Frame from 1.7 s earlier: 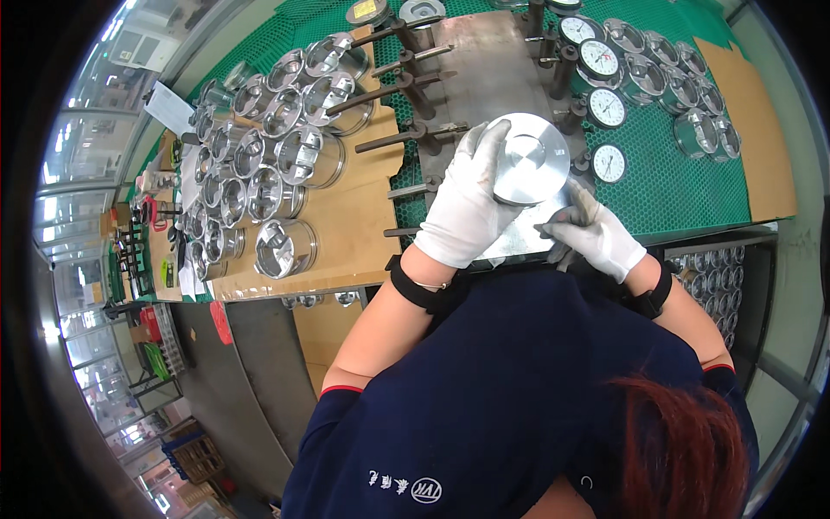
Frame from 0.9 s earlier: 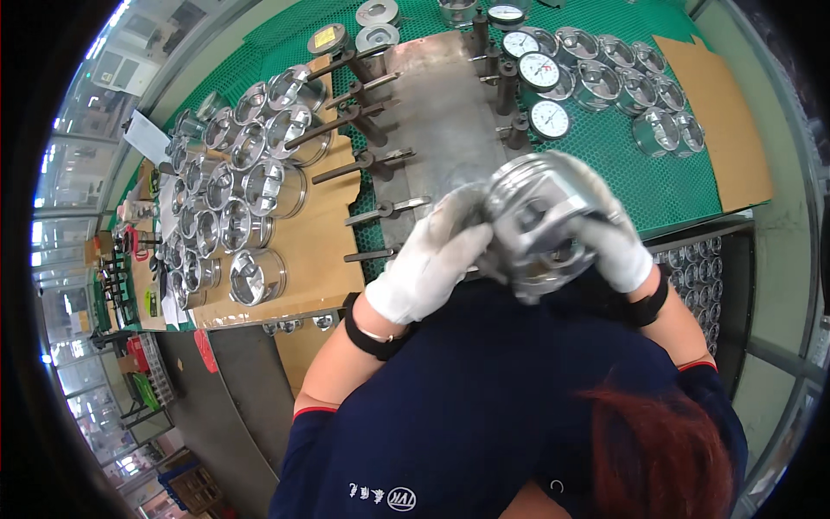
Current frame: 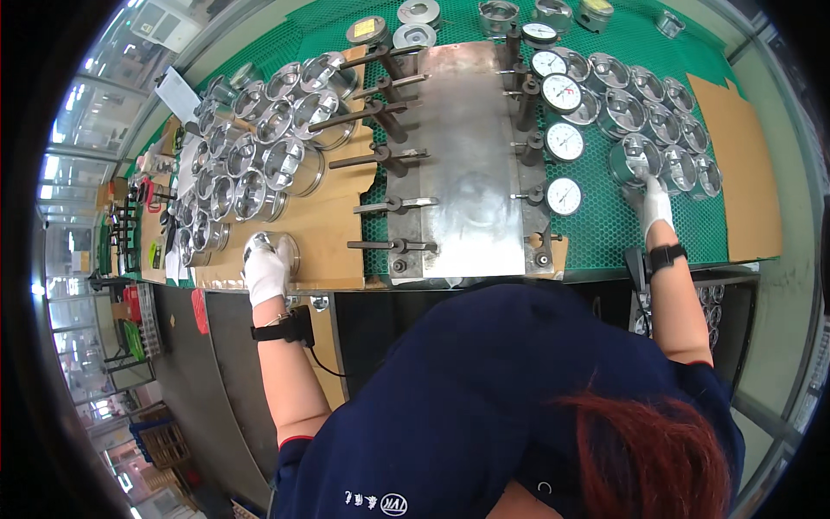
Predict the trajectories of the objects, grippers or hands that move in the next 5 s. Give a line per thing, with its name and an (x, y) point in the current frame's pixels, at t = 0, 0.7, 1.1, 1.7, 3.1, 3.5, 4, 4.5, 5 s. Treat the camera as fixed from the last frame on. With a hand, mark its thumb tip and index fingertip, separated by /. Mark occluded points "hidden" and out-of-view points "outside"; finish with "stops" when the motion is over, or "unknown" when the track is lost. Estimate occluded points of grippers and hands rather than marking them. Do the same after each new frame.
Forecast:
silver piston: (271, 256) (447, 230) (474, 212) (479, 189) (656, 219) (599, 162) stops
silver piston: (258, 199) (258, 199) (258, 199) (258, 199) (258, 199) (266, 205) (294, 257) (453, 231) (473, 194)
left hand: (284, 238)/(271, 247) (421, 252)/(426, 219) (477, 247)/(465, 175) (477, 228)/(466, 153) (275, 204)/(281, 172) (296, 196)/(294, 182) (283, 228)/(258, 187) (443, 256)/(440, 189) (485, 233)/(463, 158)
right hand: (644, 169)/(646, 168) (468, 278)/(478, 170) (504, 255)/(517, 175) (501, 267)/(517, 214) (674, 231)/(662, 224) (608, 163)/(595, 165) (594, 201)/(589, 170) (474, 266)/(476, 169) (502, 265)/(518, 218)

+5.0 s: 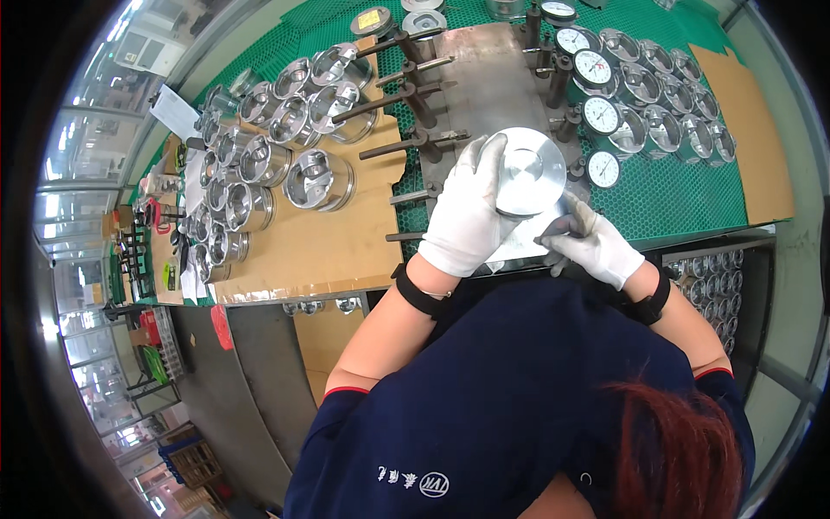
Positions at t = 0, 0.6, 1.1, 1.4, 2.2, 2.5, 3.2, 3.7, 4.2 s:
silver piston: (527, 171) (526, 165) (619, 212) (714, 199) (727, 191) stops
silver piston: (319, 180) (319, 180) (319, 180) (319, 180) (332, 227) (479, 231) (520, 196) (522, 167) (522, 163)
left hand: (528, 212)/(502, 138) (525, 206)/(498, 129) (533, 216)/(533, 169) (357, 173)/(329, 143) (325, 198)/(323, 205) (414, 212)/(449, 197) (523, 231)/(506, 162) (522, 207)/(506, 134) (519, 203)/(503, 135)
right hand: (548, 243)/(553, 196) (546, 240)/(552, 189) (632, 212)/(616, 159) (728, 201)/(719, 193) (712, 174)/(729, 161) (532, 279)/(547, 155) (547, 234)/(552, 168) (544, 241)/(551, 190) (545, 243)/(553, 189)

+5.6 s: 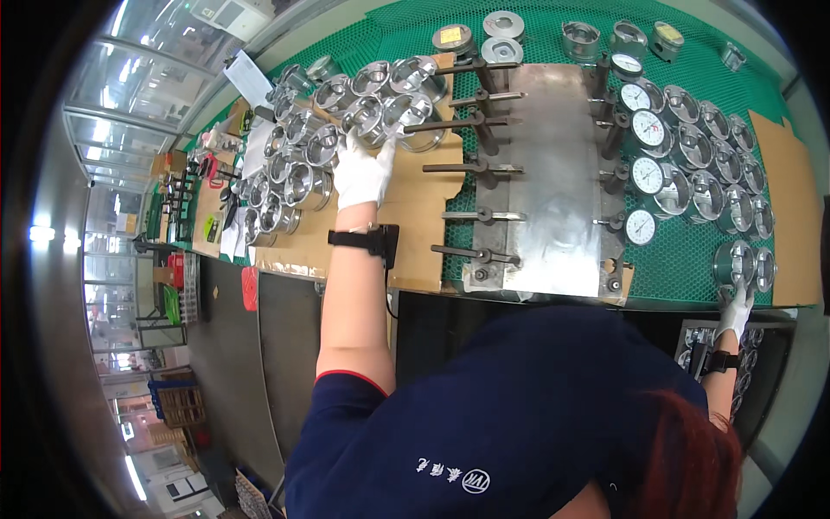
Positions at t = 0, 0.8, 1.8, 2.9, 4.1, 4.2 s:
silver piston: (412, 122) (409, 126) (377, 163) (398, 191) stops
silver piston: (366, 119) (366, 119) (366, 119) (376, 115) (383, 143) (383, 143)
silver piston: (327, 147) (327, 147) (327, 147) (344, 150) (350, 189) (350, 189)
left hand: (399, 136)/(354, 125) (415, 119)/(381, 108) (372, 158)/(367, 121) (386, 154)/(377, 118) (325, 182)/(313, 162) (319, 188)/(308, 167)
right hand: (742, 280)/(748, 282) (689, 339)/(700, 344) (685, 327)/(700, 332) (684, 317)/(701, 322) (706, 300)/(721, 299) (710, 294)/(725, 291)

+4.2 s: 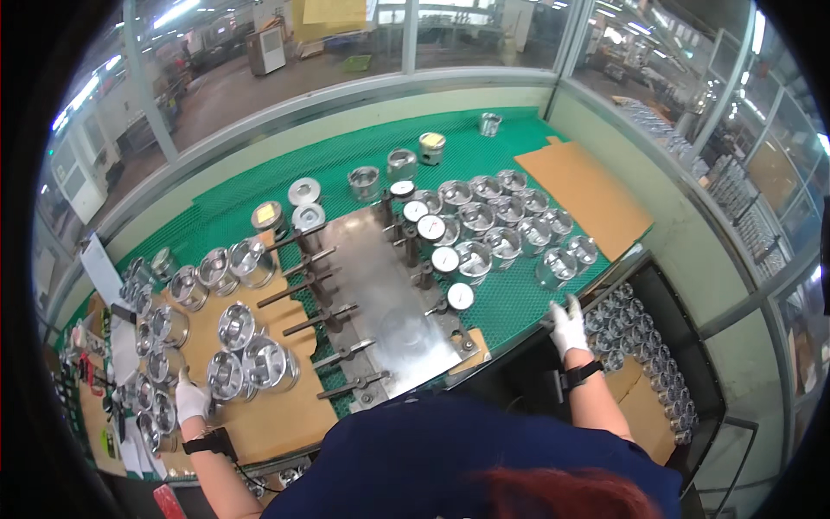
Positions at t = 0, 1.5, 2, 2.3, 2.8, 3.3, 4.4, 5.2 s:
silver piston: (270, 363) (270, 363) (270, 363) (270, 363) (270, 363) (272, 364) (387, 372) (413, 330)
silver piston: hidden (416, 336) (411, 320) (410, 319) (419, 339) (539, 287) (528, 284) (528, 284)
left hand: (201, 383)/(185, 365) (418, 360)/(389, 311) (420, 349)/(388, 295) (419, 348)/(386, 294) (412, 341)/(397, 305) (288, 376)/(271, 355) (368, 383)/(372, 361) (419, 355)/(395, 305)
right hand: (553, 303)/(565, 292) (444, 360)/(432, 312) (444, 365)/(437, 330) (442, 364)/(437, 329) (442, 364)/(433, 308) (552, 280)/(546, 280) (439, 407)/(405, 321) (447, 368)/(438, 329)

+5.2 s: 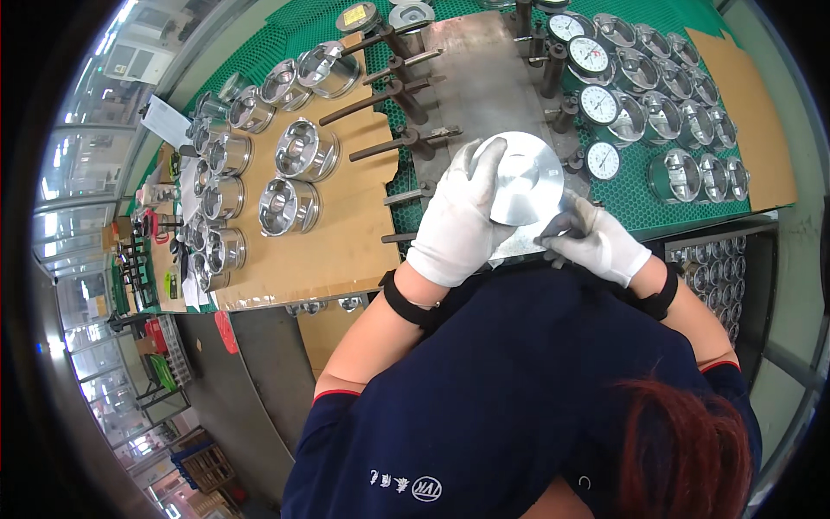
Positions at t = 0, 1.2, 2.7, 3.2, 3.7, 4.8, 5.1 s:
silver piston: (521, 179) (605, 221) (658, 178) (634, 188) hidden hidden hidden
silver piston: (306, 151) (306, 151) (298, 136) (289, 130) hidden hidden hidden
silver piston: (288, 206) (288, 206) (265, 181) (251, 160) hidden hidden hidden
left hand: (521, 218)/(505, 142) (560, 237)/(572, 208) (304, 158)/(276, 154) (254, 212)/(235, 206) (334, 427)/(320, 423) (382, 286)/(369, 279) (363, 307)/(351, 296)
right hand: (550, 244)/(554, 184) (620, 222)/(613, 167) (666, 186)/(661, 187) (685, 231)/(677, 213) (412, 346)/(399, 334) unknown

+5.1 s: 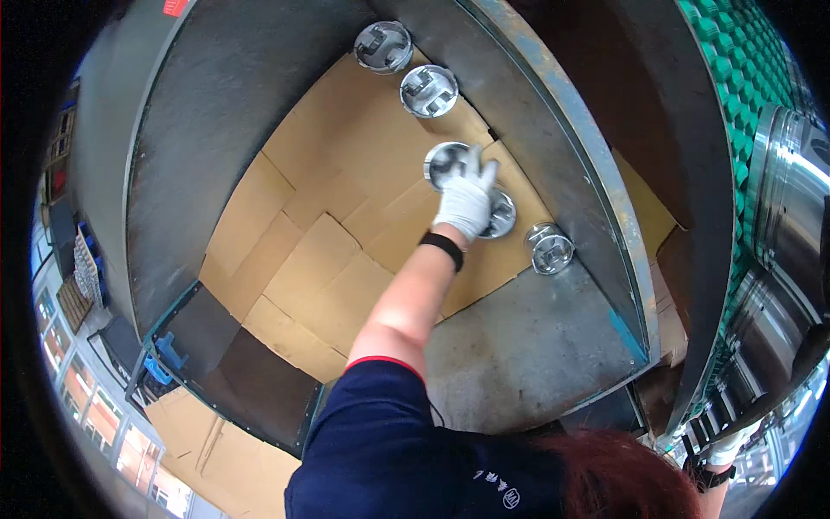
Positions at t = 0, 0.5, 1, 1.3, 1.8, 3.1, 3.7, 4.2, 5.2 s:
bunch of four silver pistons: (438, 130) (387, 99) (382, 93) (389, 94) (389, 105) (390, 186) (443, 474) (793, 402) (777, 373)
left hand: (480, 193)/(488, 162) (387, 123)/(406, 97) (393, 100)/(381, 70) (390, 114)/(390, 76) (396, 130)/(404, 93) (403, 202)/(402, 155) (452, 506)/(450, 465) (779, 421)/(803, 380) (514, 291)/(517, 272)

